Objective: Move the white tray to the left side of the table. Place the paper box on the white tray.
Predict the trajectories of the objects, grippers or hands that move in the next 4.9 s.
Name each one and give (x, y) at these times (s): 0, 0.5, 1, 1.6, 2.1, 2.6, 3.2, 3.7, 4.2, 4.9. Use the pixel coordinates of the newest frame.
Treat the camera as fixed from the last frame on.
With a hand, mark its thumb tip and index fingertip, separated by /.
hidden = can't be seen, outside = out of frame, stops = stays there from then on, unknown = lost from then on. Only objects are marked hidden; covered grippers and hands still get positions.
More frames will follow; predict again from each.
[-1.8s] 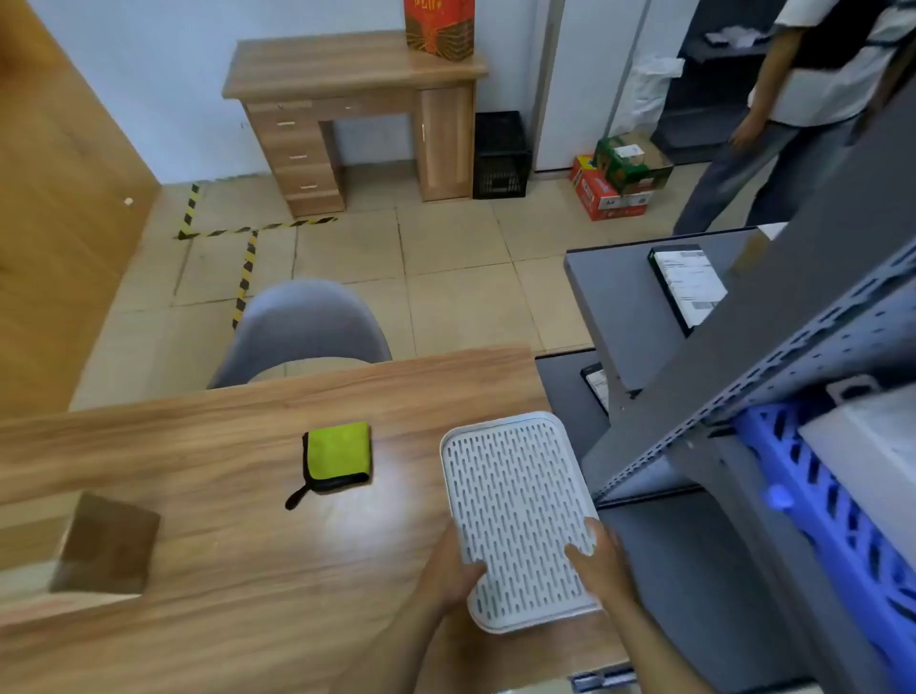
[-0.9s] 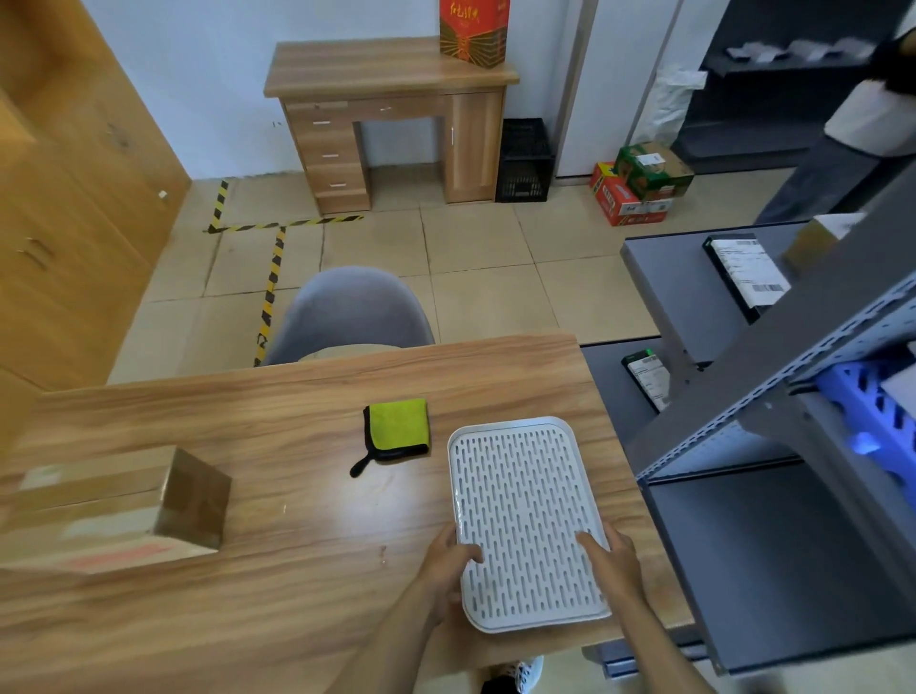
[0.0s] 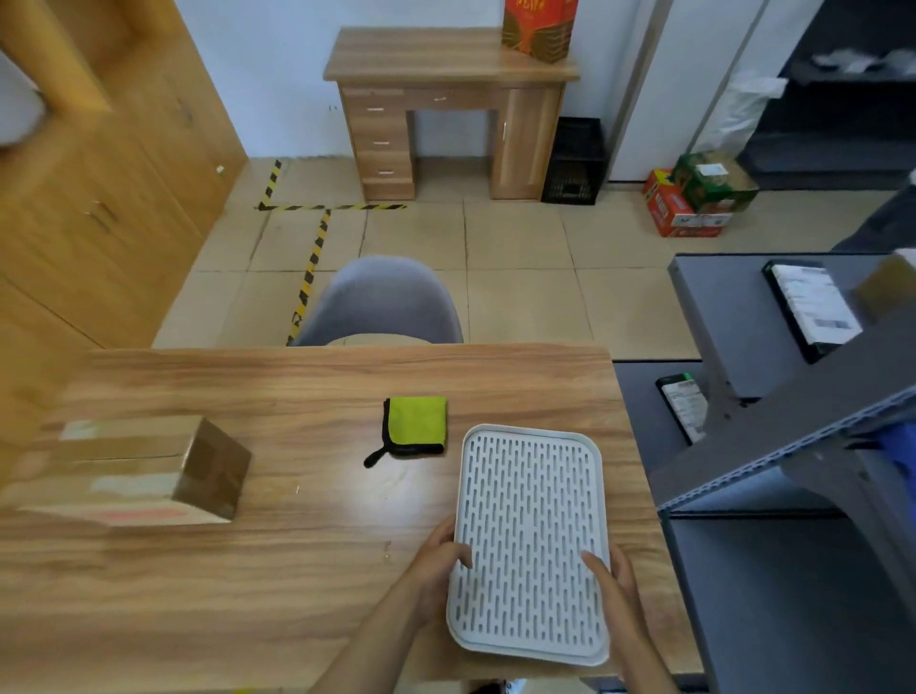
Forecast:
white perforated tray: (531, 539) (410, 592) outside outside outside outside outside outside outside outside
left hand: (466, 573)/(481, 522) (323, 640)/(355, 577) outside outside outside outside outside outside outside (44, 494)/(48, 470)
right hand: (583, 553)/(593, 540) (480, 593)/(505, 581) (362, 667)/(382, 641) outside outside/(76, 641) outside/(23, 574) outside/(37, 540) (24, 584)/(64, 550) (91, 606)/(139, 566) (164, 502)/(174, 468)

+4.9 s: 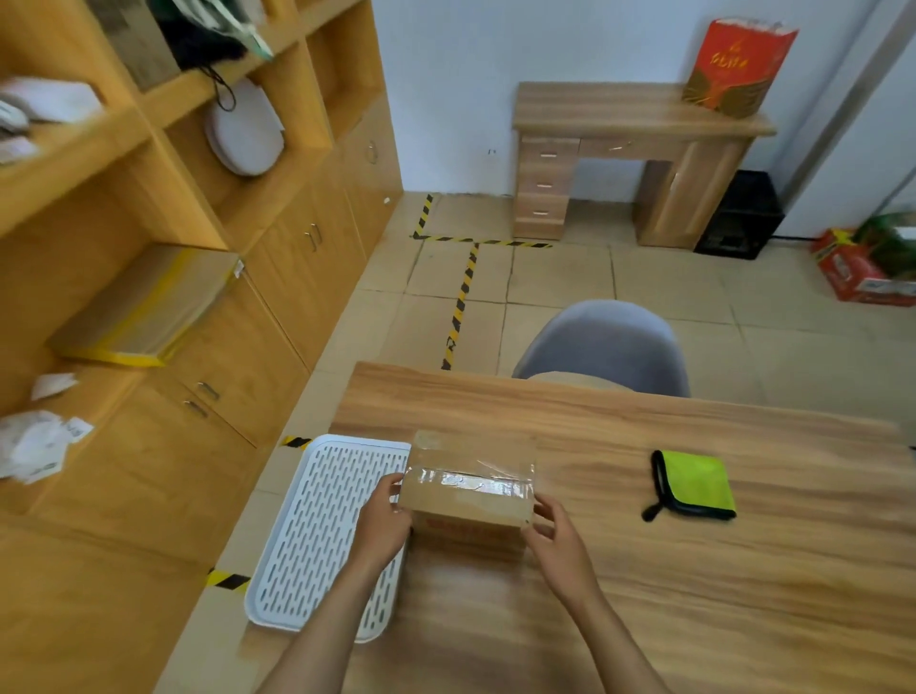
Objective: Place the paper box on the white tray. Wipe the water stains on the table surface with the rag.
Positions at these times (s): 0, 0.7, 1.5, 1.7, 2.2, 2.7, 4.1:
taped cardboard box: (469, 482) (435, 442) (349, 459) (350, 462) (345, 462) (336, 459) (336, 459)
green rag with black trim: (694, 484) (694, 484) (694, 484) (694, 484) (694, 484) (694, 484) (667, 496)
left hand: (413, 501)/(407, 477) (373, 452)/(360, 432) (280, 468)/(273, 446) (280, 466)/(273, 447) (289, 458)/(298, 444) (443, 479)/(462, 468) (583, 511)/(577, 513)
right hand: (524, 530)/(529, 497) (491, 466)/(493, 440) (366, 484)/(384, 460) (372, 489)/(385, 461) (413, 503)/(417, 480) (549, 534)/(546, 520) (677, 520)/(668, 497)

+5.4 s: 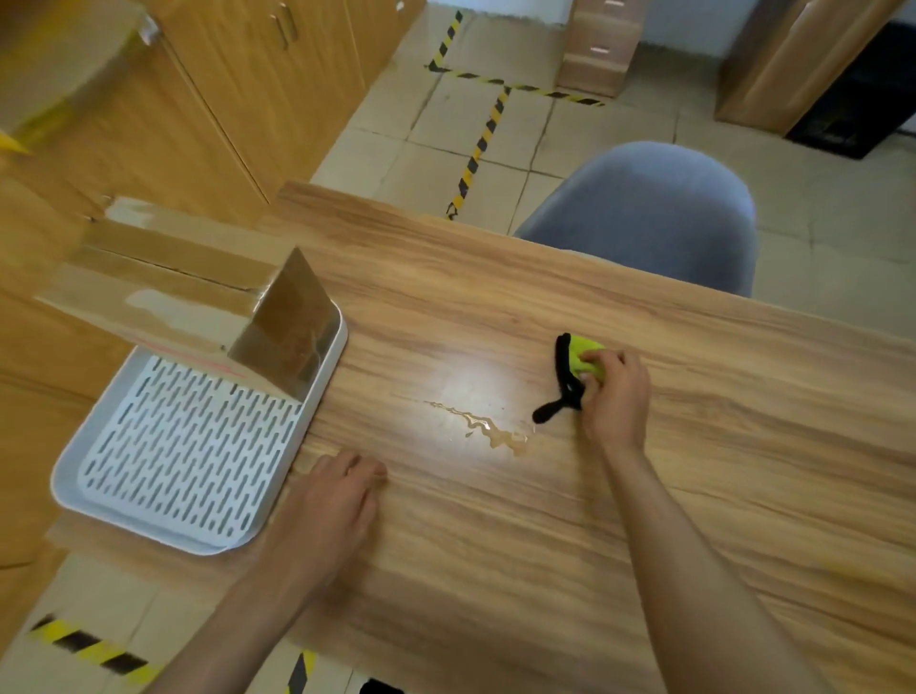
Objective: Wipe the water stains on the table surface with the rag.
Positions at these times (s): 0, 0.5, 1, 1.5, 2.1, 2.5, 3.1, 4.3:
green rag with black trim: (580, 368) (484, 504) (489, 421) (465, 360) (402, 528) (447, 339) (367, 424) (481, 481)
left hand: (371, 490)/(386, 470) (364, 477)/(377, 459) (367, 476)/(373, 459) (362, 461)/(370, 451) (328, 478)/(335, 475) (322, 479)/(331, 476) (304, 473)/(323, 448) (333, 561)/(350, 543)
right hand: (594, 384)/(587, 365) (487, 526)/(478, 501) (495, 442)/(490, 418) (476, 375)/(461, 350) (418, 545)/(399, 512) (458, 353)/(447, 331) (387, 444)/(368, 420) (484, 500)/(482, 476)

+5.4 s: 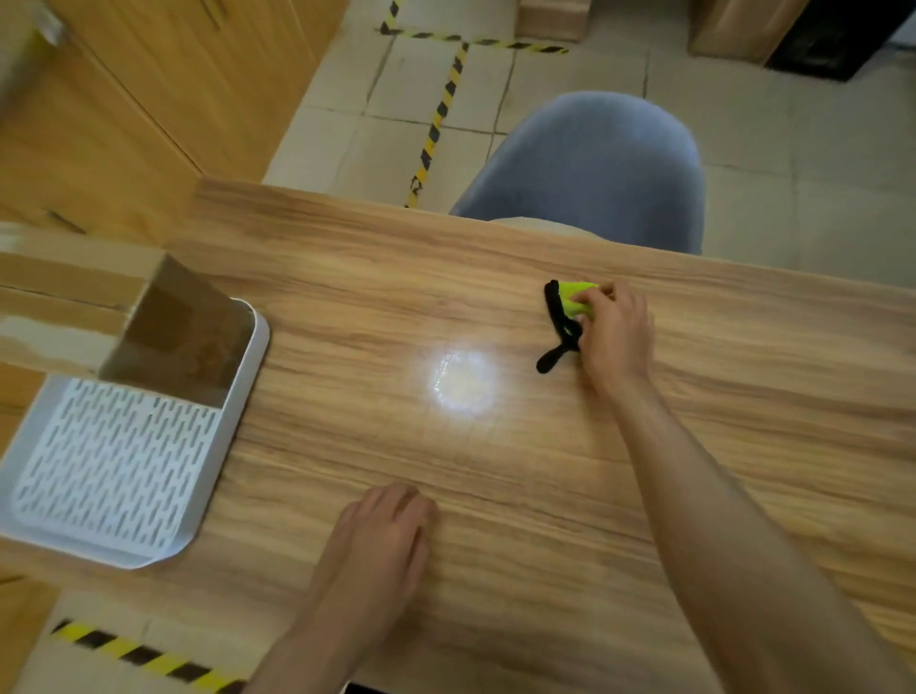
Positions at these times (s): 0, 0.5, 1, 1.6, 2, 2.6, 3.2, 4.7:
green rag with black trim: (572, 308) (528, 484) (533, 621) (634, 348) (627, 423) (648, 675) (740, 409) outside
left hand: (421, 543)/(433, 522) (425, 607)/(441, 582) (445, 652)/(465, 636) (535, 561)/(548, 541) (507, 601)/(517, 579) outside/(542, 666) (632, 615)/(643, 575) outside
right hand: (587, 328)/(579, 306) (538, 522)/(531, 488) (539, 669)/(532, 628) (648, 376)/(639, 347) (637, 464)/(633, 426) outside/(652, 673) (748, 431)/(742, 407) outside

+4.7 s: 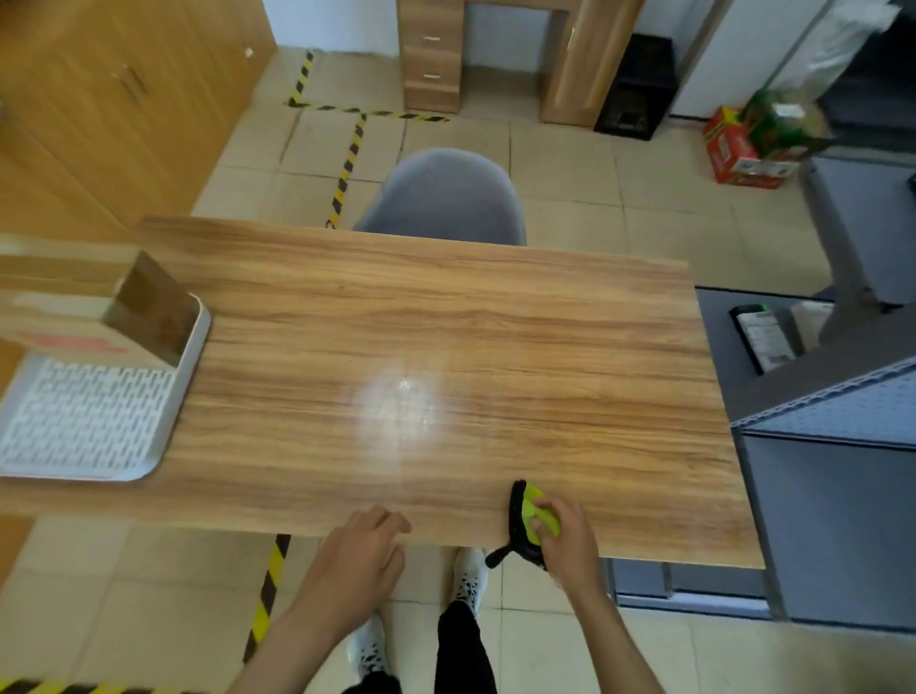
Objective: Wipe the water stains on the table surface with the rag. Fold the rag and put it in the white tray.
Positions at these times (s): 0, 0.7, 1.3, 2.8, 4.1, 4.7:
white perforated tray: (97, 389) (97, 389) (97, 389) (97, 389) (97, 389) (237, 423)
green rag with black trim: (534, 518) (532, 493) (310, 472) (219, 417) (81, 432) (76, 432)
left hand: (403, 543)/(415, 524) (354, 533)/(360, 517) (142, 507)/(161, 492) (177, 412)/(137, 370) (35, 455)/(60, 413) (14, 420)/(26, 386)
right hand: (536, 522)/(531, 508) (534, 495)/(538, 481) (315, 468)/(315, 459) (257, 416)/(280, 406) (84, 443)/(115, 421) (132, 420)/(172, 394)

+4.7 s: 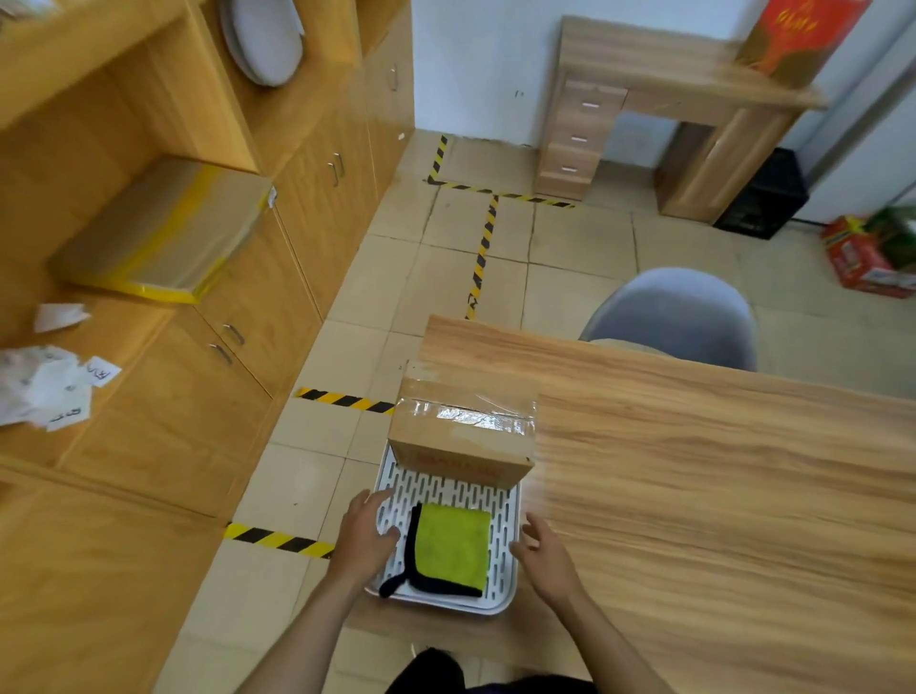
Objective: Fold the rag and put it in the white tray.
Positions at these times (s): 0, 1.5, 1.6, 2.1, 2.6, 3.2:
white perforated tray: (451, 508) (476, 495) (496, 496) (635, 508) (721, 526) (711, 527)
taped cardboard box: (464, 425) (495, 415) (516, 414) (653, 429) (723, 446) (725, 452)
green rag with black trim: (448, 548) (476, 539) (493, 537) (642, 552) (736, 571) (728, 573)
left hand: (395, 530)/(394, 492) (456, 505)/(437, 484) (475, 502)/(456, 484) (631, 522)/(598, 500) (732, 545)/(687, 525) (689, 559)/(654, 515)
right hand: (514, 546)/(525, 515) (501, 525)/(514, 504) (519, 528)/(531, 507) (667, 540)/(675, 521) (753, 560)/(755, 541) (756, 570)/(752, 549)

